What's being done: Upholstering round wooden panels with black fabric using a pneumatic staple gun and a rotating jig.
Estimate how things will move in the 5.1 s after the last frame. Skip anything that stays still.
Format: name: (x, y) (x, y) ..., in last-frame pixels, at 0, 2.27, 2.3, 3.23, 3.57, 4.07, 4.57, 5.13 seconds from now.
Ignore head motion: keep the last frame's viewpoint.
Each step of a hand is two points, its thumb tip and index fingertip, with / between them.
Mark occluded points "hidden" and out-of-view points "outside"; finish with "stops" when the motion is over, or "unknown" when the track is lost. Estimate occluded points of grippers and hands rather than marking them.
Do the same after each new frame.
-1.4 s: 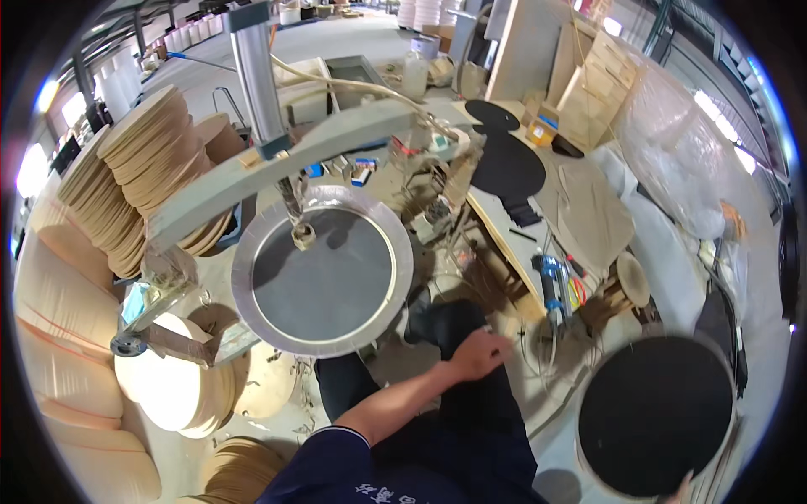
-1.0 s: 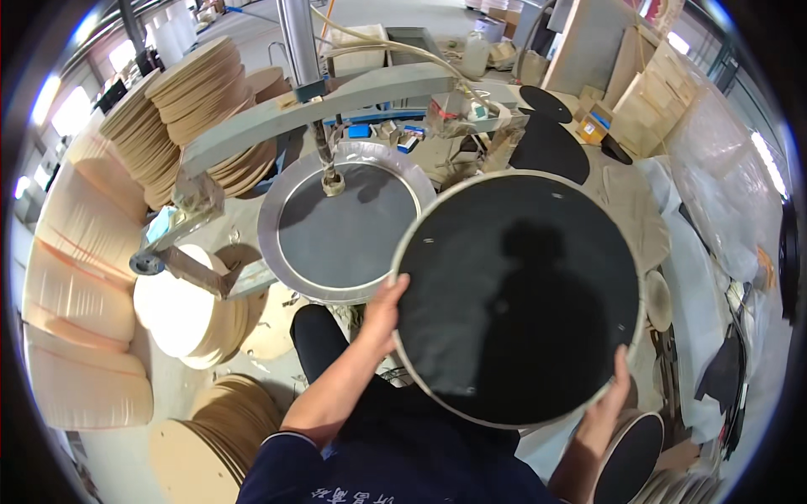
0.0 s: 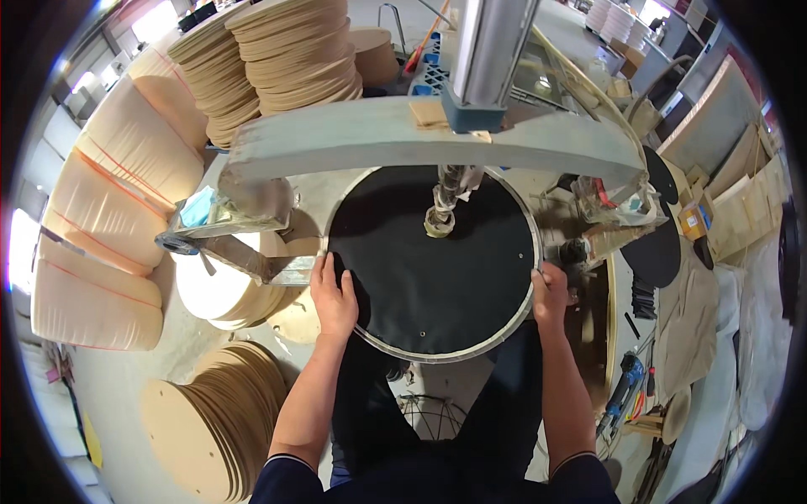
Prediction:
round black fabric sheet with small holes: (652, 246) (665, 202) (668, 203) (489, 359) (480, 365) (475, 393) (408, 355) (434, 374)
left hand: (346, 273)/(329, 256) (325, 266)/(308, 247) (326, 266)/(309, 246) (371, 300)/(345, 281) (370, 328)/(359, 311) (348, 335)/(353, 321) (333, 344)/(357, 329) (294, 359)/(329, 346)
right hand: (534, 273)/(538, 266) (692, 247)/(693, 248) (698, 250)/(700, 251) (427, 388)/(428, 376) (408, 403)/(409, 392) (424, 435)/(428, 430) (565, 423)/(563, 429) (538, 341)/(532, 345)

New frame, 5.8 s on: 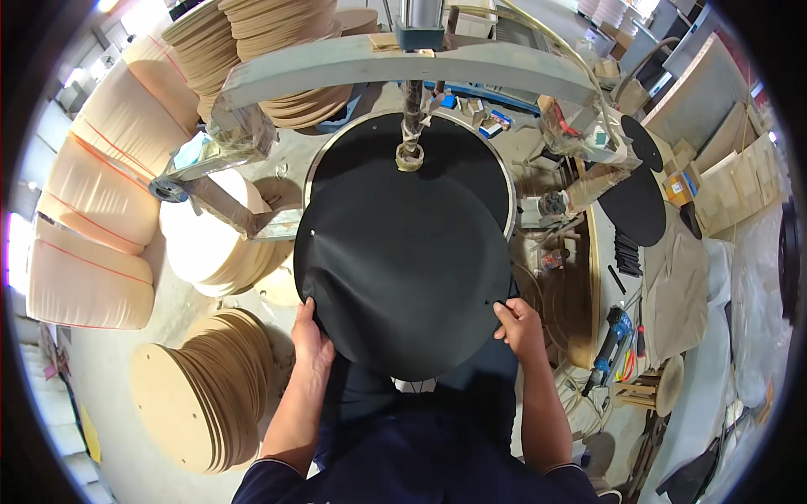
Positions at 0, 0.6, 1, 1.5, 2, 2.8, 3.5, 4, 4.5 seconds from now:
round black fabric sheet with small holes: (403, 271) (426, 253) (427, 244) (419, 234) (416, 217) (417, 208) (416, 202) stops
left hand: (310, 298)/(317, 288) (343, 264)/(336, 254) (332, 253)/(330, 243) (331, 238)/(321, 225) (321, 221)/(320, 223) (325, 198)/(321, 207) (319, 199)/(317, 198) (330, 206)/(326, 204) (323, 199)/(317, 205)
right hand: (498, 304)/(499, 311) (527, 269)/(525, 274) (518, 265)/(517, 275) (519, 250)/(528, 267) (515, 210)/(520, 227) (519, 204)/(524, 219) (530, 202)/(530, 210) stops

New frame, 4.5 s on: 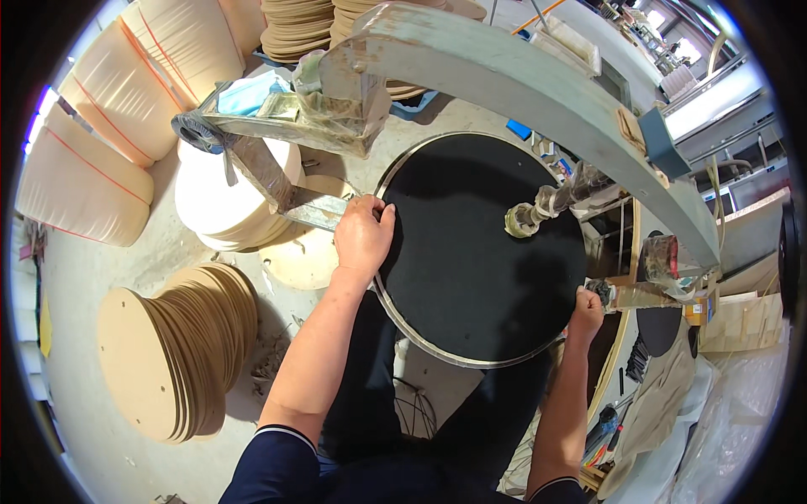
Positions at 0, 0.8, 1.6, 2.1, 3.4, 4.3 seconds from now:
left hand: (391, 208)/(381, 211) (380, 202)/(368, 205) (382, 201)/(365, 190) (384, 202)/(369, 193) (386, 204)/(376, 205) (400, 185)/(387, 185)

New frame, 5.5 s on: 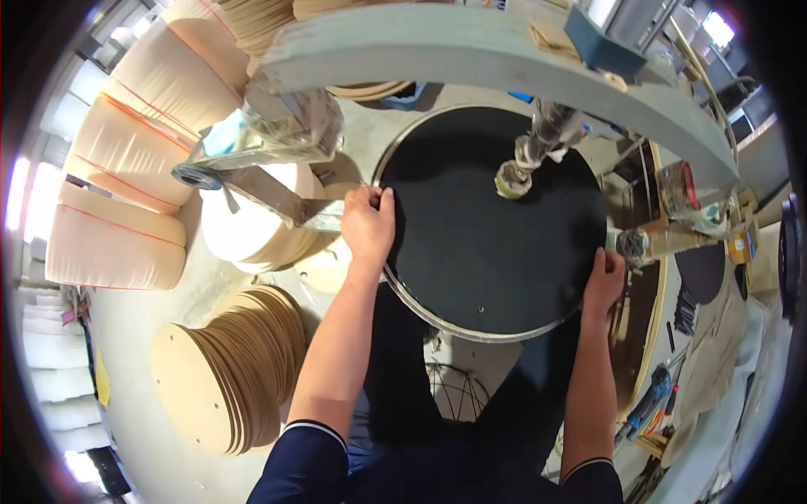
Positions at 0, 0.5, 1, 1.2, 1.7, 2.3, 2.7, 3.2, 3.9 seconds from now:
left hand: (388, 192)/(380, 197) (386, 197)/(378, 203) (387, 213)/(378, 223) (385, 213)/(378, 224) (385, 216)/(379, 226) (387, 214)/(380, 225) (388, 212)/(380, 227) (388, 212)/(379, 226) (403, 224)/(396, 228)
right hand: (602, 249)/(604, 255) (602, 241)/(602, 252) (602, 222)/(602, 228) (601, 219)/(601, 226) (599, 223)/(602, 226) stops

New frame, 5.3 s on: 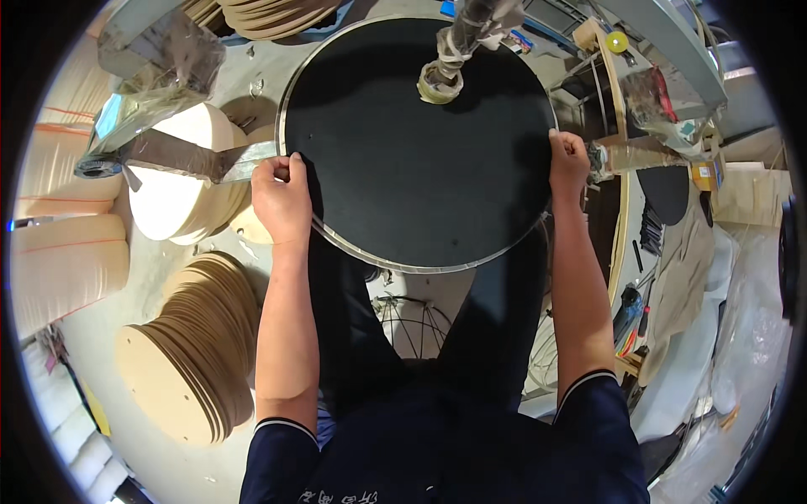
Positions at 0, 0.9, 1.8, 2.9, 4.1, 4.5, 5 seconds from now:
left hand: (295, 156)/(290, 168) (292, 158)/(287, 171) (284, 153)/(280, 167) (283, 138)/(276, 152) (277, 144)/(270, 157) (277, 141)/(271, 156) (292, 139)/(284, 149)
right hand: (552, 131)/(554, 136) (548, 131)/(549, 138) (539, 136)/(541, 146) (543, 141)/(543, 151) (537, 145)/(542, 158) (537, 143)/(541, 154) (544, 145)/(547, 156)

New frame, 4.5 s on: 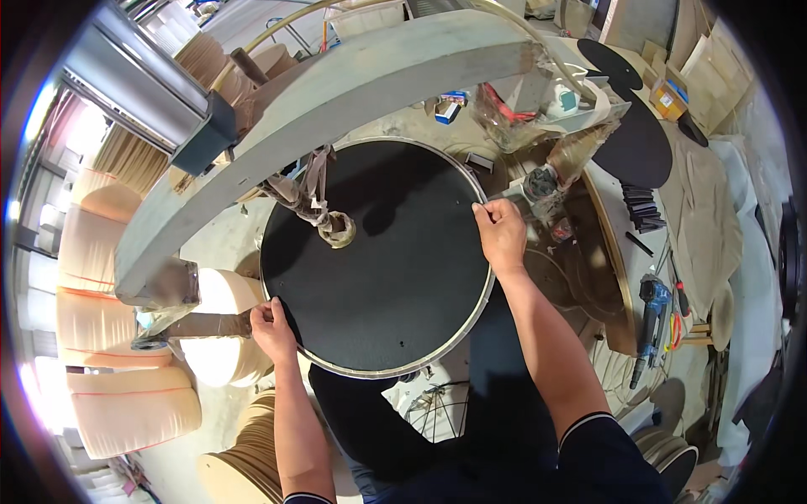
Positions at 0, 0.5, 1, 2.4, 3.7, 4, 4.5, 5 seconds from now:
left hand: (274, 298)/(275, 310) (284, 293)/(282, 302) (284, 294)/(280, 300) (278, 295)/(273, 298) (282, 295)/(273, 297) (278, 293)/(271, 296) stops
right hand: (475, 206)/(486, 212) (487, 200)/(497, 207) (489, 196)/(501, 200) (482, 198)/(497, 196) (487, 198)/(500, 198) (481, 197)/(495, 195) stops

